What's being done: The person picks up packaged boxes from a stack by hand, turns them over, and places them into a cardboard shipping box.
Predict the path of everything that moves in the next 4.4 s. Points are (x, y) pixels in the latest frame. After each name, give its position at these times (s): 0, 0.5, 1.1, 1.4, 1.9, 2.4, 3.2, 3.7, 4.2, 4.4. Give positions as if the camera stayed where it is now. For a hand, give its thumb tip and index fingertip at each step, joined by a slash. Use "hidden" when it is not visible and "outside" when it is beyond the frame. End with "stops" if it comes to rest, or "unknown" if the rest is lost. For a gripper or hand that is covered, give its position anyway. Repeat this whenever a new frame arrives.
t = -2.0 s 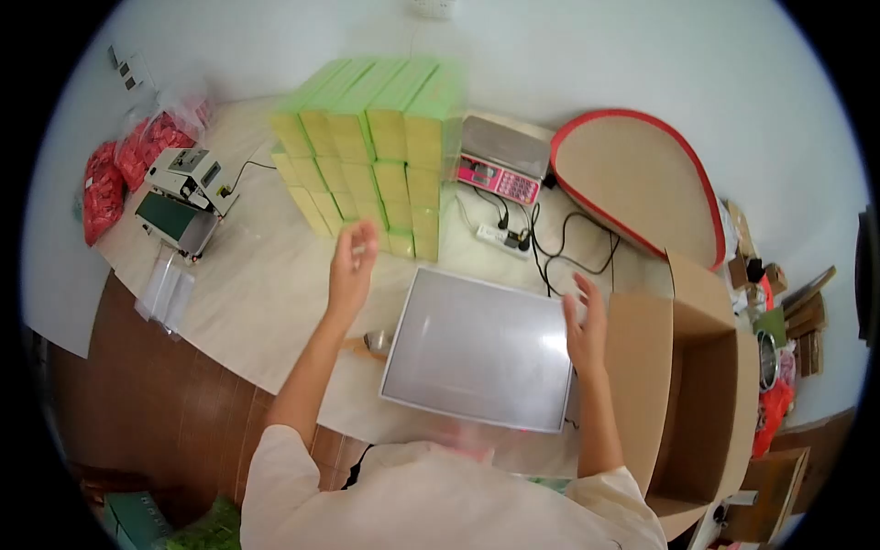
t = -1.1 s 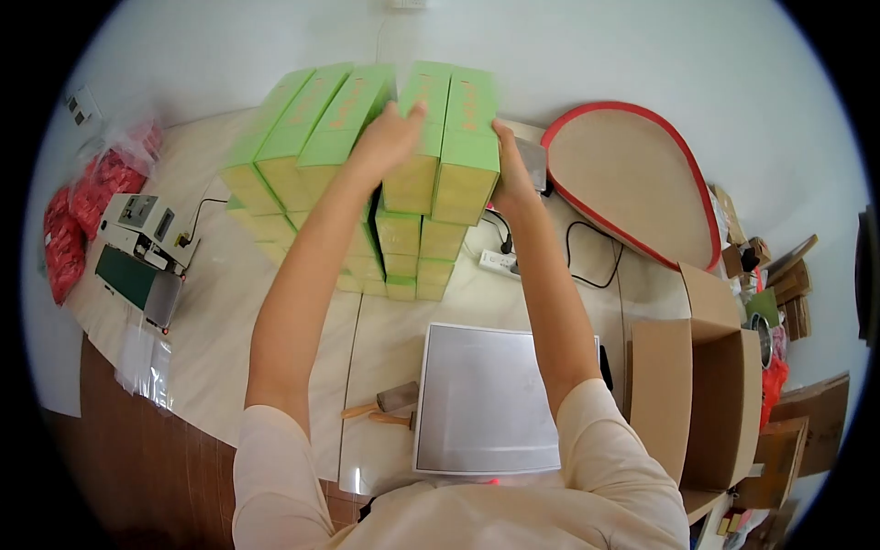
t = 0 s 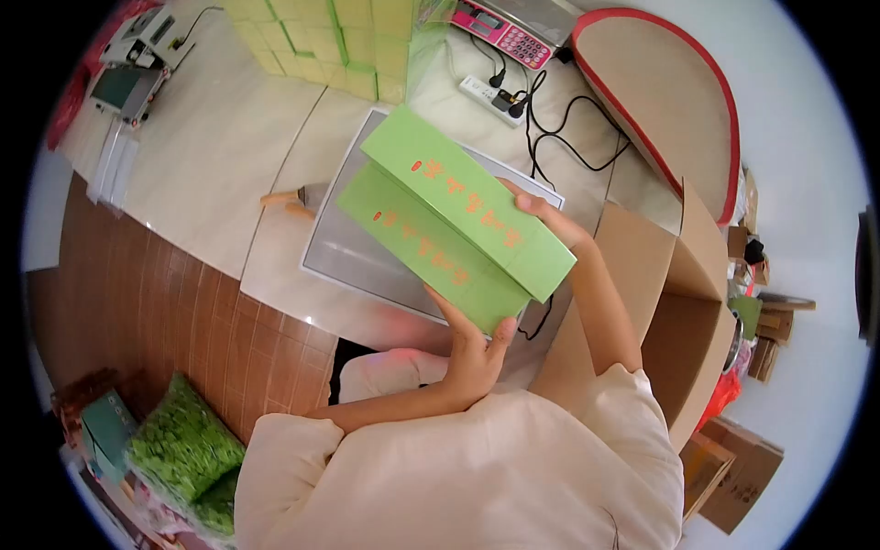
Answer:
green shrink-wrapped tea box: (467, 201) (465, 216) (463, 213) (502, 239) (426, 203) (376, 184) (462, 219) (428, 206) (419, 207) (425, 215)
green shrink-wrapped tea box: (430, 250) (438, 260) (432, 260) (481, 292) (411, 257) (362, 243) (439, 265) (413, 256) (408, 255) (408, 262)
left hand: (508, 318)/(434, 275) (377, 271)/(334, 252) (377, 177)/(376, 185) (409, 205)/(423, 222) (335, 176)/(353, 189) (279, 166)/(295, 177) (387, 182)/(388, 186) (287, 225)/(288, 211) (378, 261)/(379, 247) (388, 252)/(384, 239)
right hand: (520, 195)/(479, 182) (541, 171)/(515, 166) (544, 242)/(543, 225) (604, 256)/(592, 238) (525, 216)/(512, 204) (481, 192)/(467, 183) (549, 246)/(538, 243) (512, 185)/(517, 171) (384, 156)/(391, 172) (390, 177)/(399, 169)

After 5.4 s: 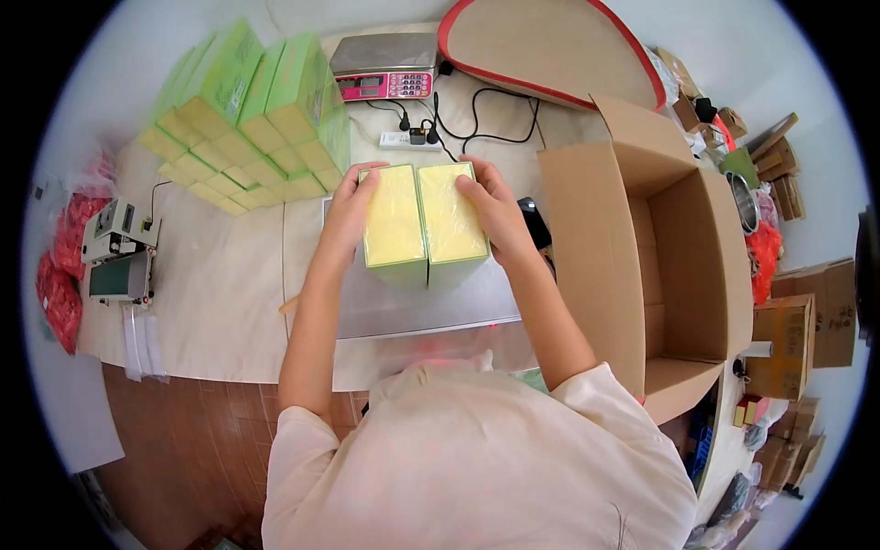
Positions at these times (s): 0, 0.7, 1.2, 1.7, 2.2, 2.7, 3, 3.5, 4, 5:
green shrink-wrapped tea box: (452, 220) (451, 218) (452, 218) (456, 222) (449, 227) (406, 250) (408, 250) (415, 250) (443, 242) (434, 239)
green shrink-wrapped tea box: (395, 224) (397, 222) (392, 224) (391, 229) (382, 238) (403, 291) (407, 291) (417, 293) (449, 289) (430, 284)
left hand: (374, 171)/(387, 171) (371, 169)/(385, 173) (348, 178)/(381, 184) (360, 237)/(375, 235) (382, 253)/(386, 249) (424, 306)/(357, 306) (421, 313)/(352, 313) (332, 255)/(349, 261) (359, 257)/(380, 266) (342, 242)/(361, 236)
right hand: (462, 177)/(463, 157) (459, 169)/(450, 167) (475, 166)/(454, 170) (489, 214)/(473, 217) (462, 214)/(448, 226) (404, 217)/(391, 231) (407, 204)/(395, 211) (511, 232)/(484, 227) (540, 208)/(518, 203) (517, 228)/(505, 225)

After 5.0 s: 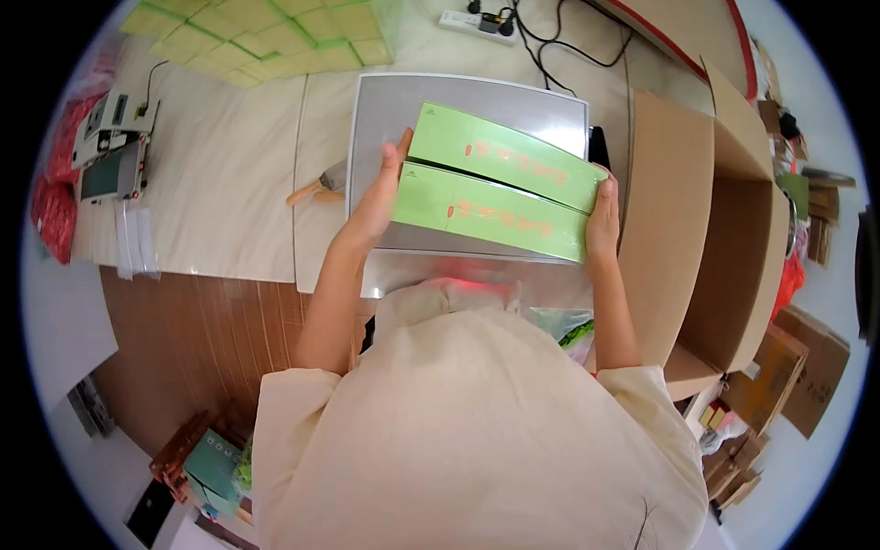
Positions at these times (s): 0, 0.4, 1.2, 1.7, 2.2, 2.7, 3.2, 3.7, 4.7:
green shrink-wrapped tea box: (509, 159) (489, 159) (488, 146) (546, 123) stops
green shrink-wrapped tea box: (491, 214) (473, 215) (466, 206) (466, 129) (464, 123) (464, 123) (464, 123) (464, 123) (453, 139)
left hand: (390, 144)/(410, 134) (371, 147)/(396, 146) (426, 199)/(421, 173) (462, 220)/(423, 146) (370, 215)/(376, 157) (358, 208)/(378, 162) (360, 196)/(379, 157) (450, 175)/(412, 86) (440, 143)/(430, 115)
right hand: (610, 179)/(591, 166) (591, 178)/(579, 167) (454, 133)/(457, 96) (569, 218)/(578, 151) (629, 194)/(599, 151) (618, 189)/(587, 157) (607, 184)/(580, 156) (617, 156)/(608, 111) (539, 135)/(521, 128)

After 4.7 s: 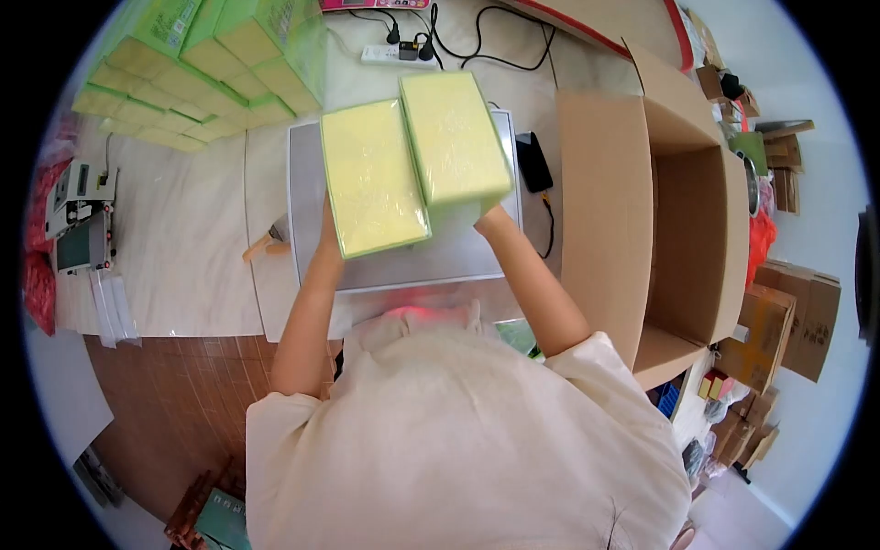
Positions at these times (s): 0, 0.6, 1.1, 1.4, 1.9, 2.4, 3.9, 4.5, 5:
green shrink-wrapped tea box: (455, 144) (419, 303) (303, 343) (322, 346) (319, 323) (472, 168) (364, 265) (618, 277) (676, 371)
green shrink-wrapped tea box: (373, 177) (337, 315) (265, 464) (276, 460) (262, 479) (250, 402) (222, 418) (348, 223) (509, 305)
left hand: (359, 185)/(350, 158) (328, 319)/(351, 298) (258, 445)/(264, 430) (269, 447)/(269, 425) (262, 481)/(241, 440) (242, 389)/(246, 354) (205, 410)/(199, 359) (306, 252)/(312, 217) (494, 328)/(554, 313)
right hand: (454, 156)/(440, 152) (446, 295)/(410, 301) (336, 352)/(273, 336) (343, 353)/(289, 367) (348, 328)/(292, 322) (457, 181)/(422, 180) (411, 289)/(402, 219) (611, 288)/(588, 253) (669, 354)/(651, 339)

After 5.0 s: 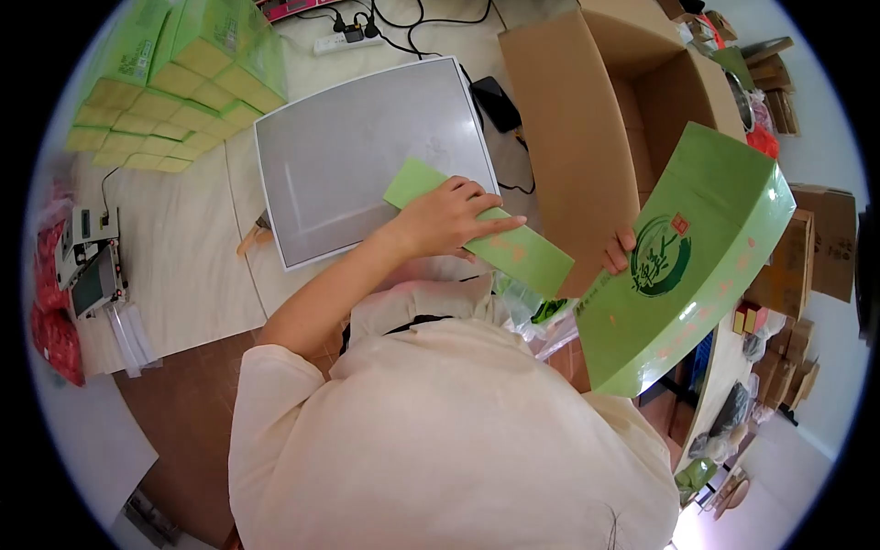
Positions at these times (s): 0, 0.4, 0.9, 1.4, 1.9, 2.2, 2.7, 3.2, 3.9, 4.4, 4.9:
green shrink-wrapped tea box: (683, 261) (669, 236) (492, 195) (401, 179) (636, 245) (643, 255) (642, 245) (631, 223) (381, 204) (371, 202) (326, 156)
green shrink-wrapped tea box: (478, 228) (446, 210) (200, 245) (210, 308) (424, 260) (432, 260) (426, 246) (261, 189) (243, 308) (247, 304) (315, 314)
left hand: (468, 256)/(524, 222) (436, 236)/(481, 199) (192, 263)/(199, 224) (193, 364)/(203, 312) (423, 281)/(452, 245) (433, 276)/(472, 256) (420, 267)/(460, 239) (270, 236)/(253, 199) (231, 329)/(233, 295) (229, 341)/(237, 312) (314, 350)/(269, 332)
right hand: (671, 246)/(642, 228) (648, 224)/(610, 216) (542, 190)/(521, 160) (421, 167)/(409, 130) (589, 241)/(566, 249) (603, 257)/(583, 265) (602, 250)/(584, 258) (598, 227)/(573, 228) (379, 189)/(370, 161) (390, 239)/(351, 177) (350, 185)/(303, 150)

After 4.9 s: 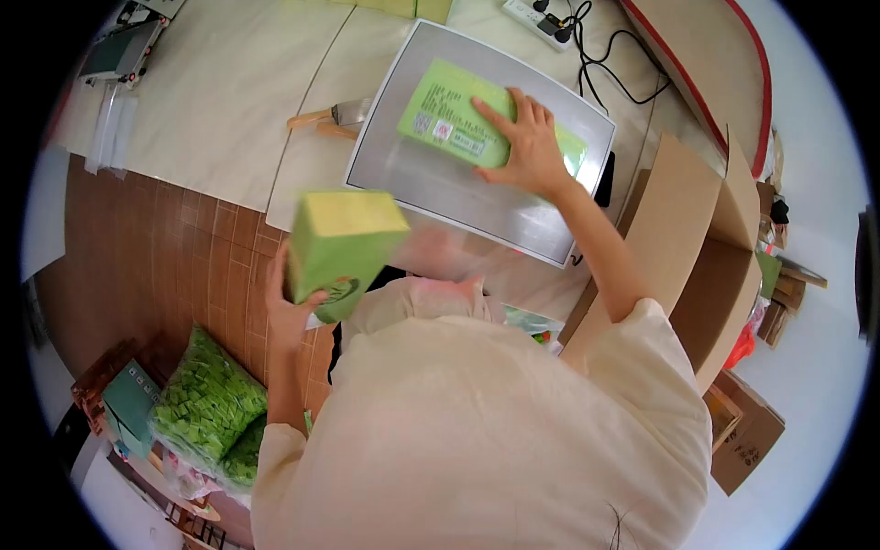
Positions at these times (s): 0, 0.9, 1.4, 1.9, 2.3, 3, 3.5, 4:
green shrink-wrapped tea box: (488, 126) (500, 207) (527, 254) (446, 246) (456, 222) (483, 197) (483, 72) (513, 145)
green shrink-wrapped tea box: (344, 252) (422, 262) stops
left hand: (330, 293)/(286, 241) (415, 275)/(445, 259) (433, 287)/(430, 250) (399, 254)/(386, 208) (420, 247)/(385, 212) (340, 246)/(340, 232) (315, 237)/(316, 226) (326, 251)/(327, 240)
right hand: (484, 168)/(476, 102) (489, 244)/(491, 184) (589, 255)/(540, 224) (560, 241)/(534, 214) (444, 284)/(496, 198) (473, 248)/(477, 176) (476, 103)/(480, 47) (502, 183)/(512, 126)

